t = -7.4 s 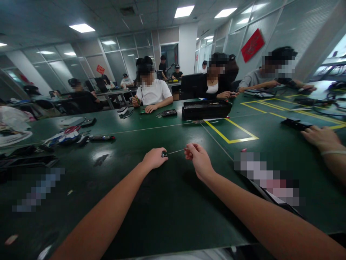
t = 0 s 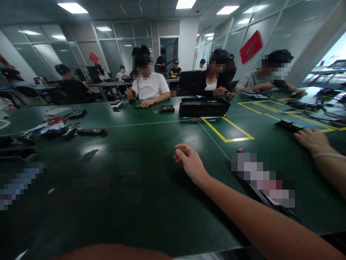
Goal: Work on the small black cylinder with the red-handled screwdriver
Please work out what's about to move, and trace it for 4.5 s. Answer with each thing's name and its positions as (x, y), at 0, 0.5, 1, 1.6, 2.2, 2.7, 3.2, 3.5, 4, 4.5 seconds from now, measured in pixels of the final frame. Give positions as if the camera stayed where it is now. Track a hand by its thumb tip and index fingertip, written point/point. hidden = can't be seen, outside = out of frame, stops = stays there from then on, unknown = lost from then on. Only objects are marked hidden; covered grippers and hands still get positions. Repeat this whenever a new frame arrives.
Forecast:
red-handled screwdriver: hidden hidden hidden (178, 148) (176, 149) (174, 153) (175, 153) (175, 154) (175, 155) (179, 149)
right hand: (176, 150)/(175, 148) (176, 150)/(175, 147) (179, 148)/(177, 144) (185, 143)/(181, 143) (179, 145)/(178, 147) (172, 152)/(180, 160) (178, 150)/(174, 152) (177, 150)/(174, 150) (177, 150)/(176, 151) (184, 143)/(181, 145)

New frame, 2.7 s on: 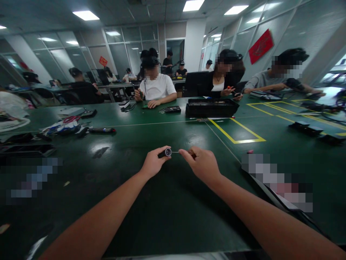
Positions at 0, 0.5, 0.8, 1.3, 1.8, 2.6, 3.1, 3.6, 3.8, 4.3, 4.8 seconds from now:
right hand: (181, 151)/(188, 159) (186, 149)/(182, 151) (186, 149)/(182, 149) (185, 149)/(184, 150) (192, 142)/(190, 145) (188, 145)/(186, 147) (184, 149)/(184, 154) (187, 146)/(183, 145) (186, 148)/(182, 144) (184, 148)/(184, 148) (191, 141)/(189, 145)

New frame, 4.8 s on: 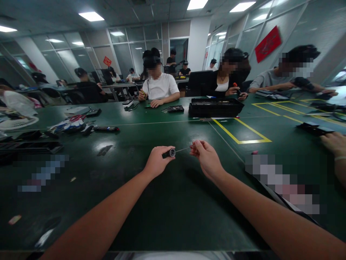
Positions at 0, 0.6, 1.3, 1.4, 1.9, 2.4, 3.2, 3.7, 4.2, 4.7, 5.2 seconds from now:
right hand: (195, 140)/(193, 144) (195, 141)/(192, 144) (190, 147)/(188, 148) (190, 147)/(188, 148) (189, 145)/(190, 151) (192, 146)/(189, 144) (194, 142)/(191, 144) (187, 147)/(189, 150) (191, 146)/(189, 143) (196, 140)/(193, 143) (193, 144)/(189, 144)

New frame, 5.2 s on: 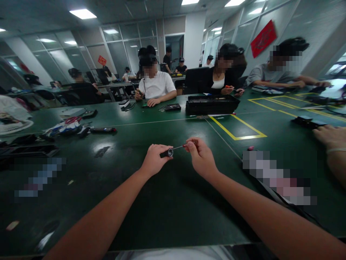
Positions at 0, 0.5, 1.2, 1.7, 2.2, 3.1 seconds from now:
small black cylinder with silver rim: (167, 153) (167, 153) (164, 151) (166, 148) (177, 154) (76, 166)
left hand: (172, 157)/(173, 148) (171, 157)/(173, 148) (169, 155)/(169, 147) (175, 152)/(170, 148) (181, 158)/(181, 154) (84, 154)/(85, 157)

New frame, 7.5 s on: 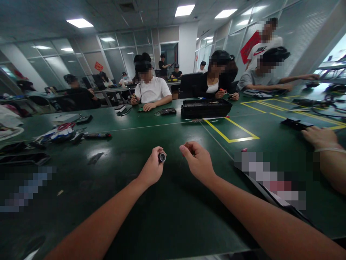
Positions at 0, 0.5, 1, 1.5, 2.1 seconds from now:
right hand: (181, 146)/(182, 151) (180, 149)/(178, 148) (180, 148)/(178, 149) (182, 143)/(187, 160) (177, 150)/(185, 164)

